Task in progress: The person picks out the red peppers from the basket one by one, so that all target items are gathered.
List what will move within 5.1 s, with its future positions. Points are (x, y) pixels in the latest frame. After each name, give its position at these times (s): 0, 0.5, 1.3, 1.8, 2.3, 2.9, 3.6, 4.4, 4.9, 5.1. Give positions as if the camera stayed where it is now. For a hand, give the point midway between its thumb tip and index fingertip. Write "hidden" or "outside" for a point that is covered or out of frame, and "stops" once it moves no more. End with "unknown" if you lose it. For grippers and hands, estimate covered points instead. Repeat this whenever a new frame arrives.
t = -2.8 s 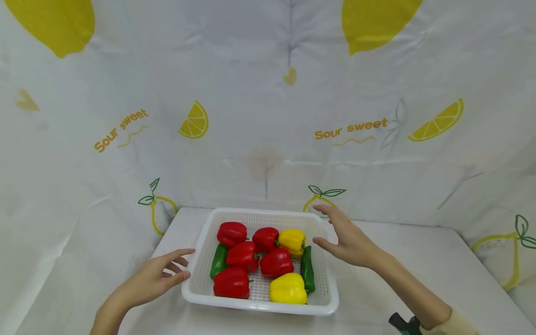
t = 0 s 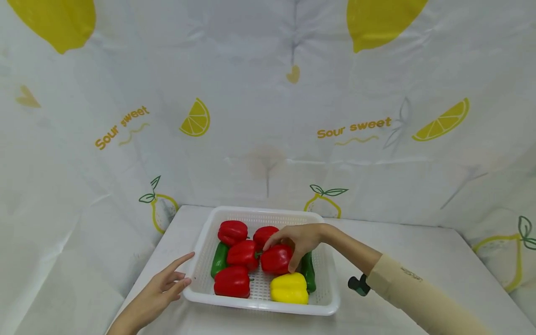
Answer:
red bell pepper: (276, 260) (283, 245) (312, 227) (330, 221) (344, 220) (352, 221) (358, 223) (358, 230) (353, 236) (352, 236)
right hand: (282, 263) (289, 248) (320, 229) (340, 219) (353, 217) (358, 218) (365, 218) (365, 224) (359, 231) (358, 232)

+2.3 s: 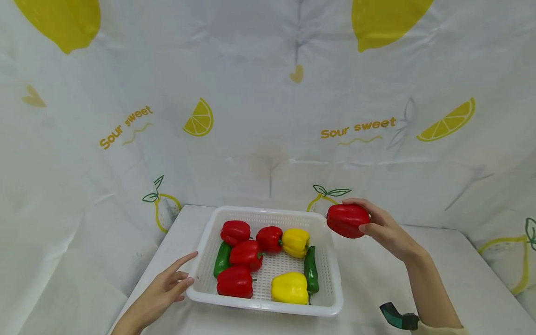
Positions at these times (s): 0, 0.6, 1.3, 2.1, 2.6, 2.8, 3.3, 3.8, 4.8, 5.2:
red bell pepper: (348, 221) (356, 222) (362, 224) (362, 230) (356, 237) stops
right hand: (357, 218) (362, 219) (369, 219) (368, 225) (363, 232) (362, 233) (365, 230) (366, 229) (336, 208) (292, 215)

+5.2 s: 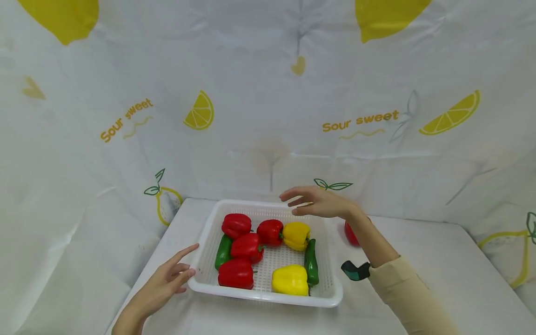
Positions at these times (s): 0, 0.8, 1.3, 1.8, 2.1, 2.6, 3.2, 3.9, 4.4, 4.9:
red bell pepper: (271, 233) (271, 233) (268, 234) (268, 235) (268, 234) (272, 223) (284, 211) (309, 202) (329, 201) (348, 198)
right hand: (293, 209) (269, 232) (271, 235) (269, 236) (270, 236) (275, 222) (290, 207) (321, 196) (342, 194) (355, 195)

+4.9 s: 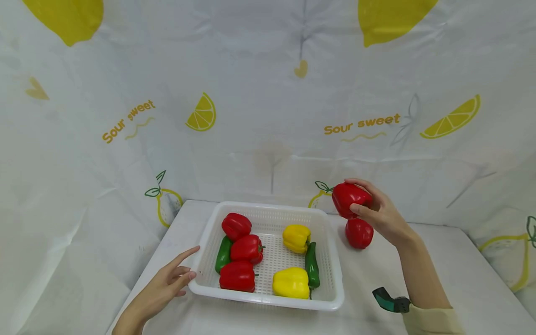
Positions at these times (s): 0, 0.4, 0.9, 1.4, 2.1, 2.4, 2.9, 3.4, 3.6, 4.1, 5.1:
red bell pepper: (350, 200) (363, 201) (370, 202) (379, 207) (379, 208) (383, 210) (384, 212) (388, 214) (392, 214) (392, 220) (386, 231)
right hand: (356, 198) (368, 199) (376, 200) (381, 202) (385, 205) (390, 205) (393, 207) (388, 214) (393, 214) (395, 221) (388, 232)

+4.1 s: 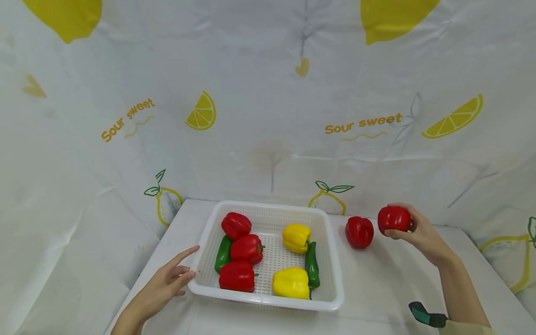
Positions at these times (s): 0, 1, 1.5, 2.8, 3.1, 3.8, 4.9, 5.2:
red bell pepper: (394, 221) (387, 232) (383, 233) stops
right hand: (396, 222) (389, 232) (387, 232) (380, 217) (367, 213) (327, 208) (257, 229) (254, 242)

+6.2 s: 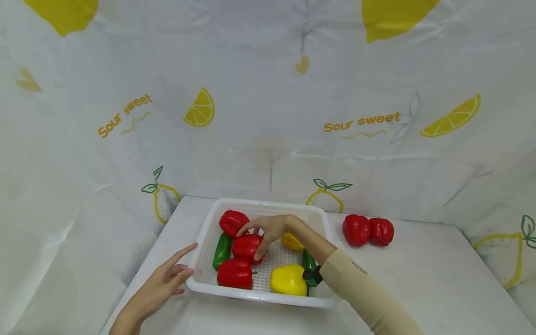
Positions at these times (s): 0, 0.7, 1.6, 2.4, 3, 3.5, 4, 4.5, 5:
red bell pepper: (248, 248) (262, 247) (286, 219) (323, 210) (341, 211) (358, 206) (368, 205) (366, 208) (373, 209)
right hand: (252, 250) (260, 250) (287, 223) (323, 210) (347, 213) (367, 210) (375, 208) (376, 206) (383, 204)

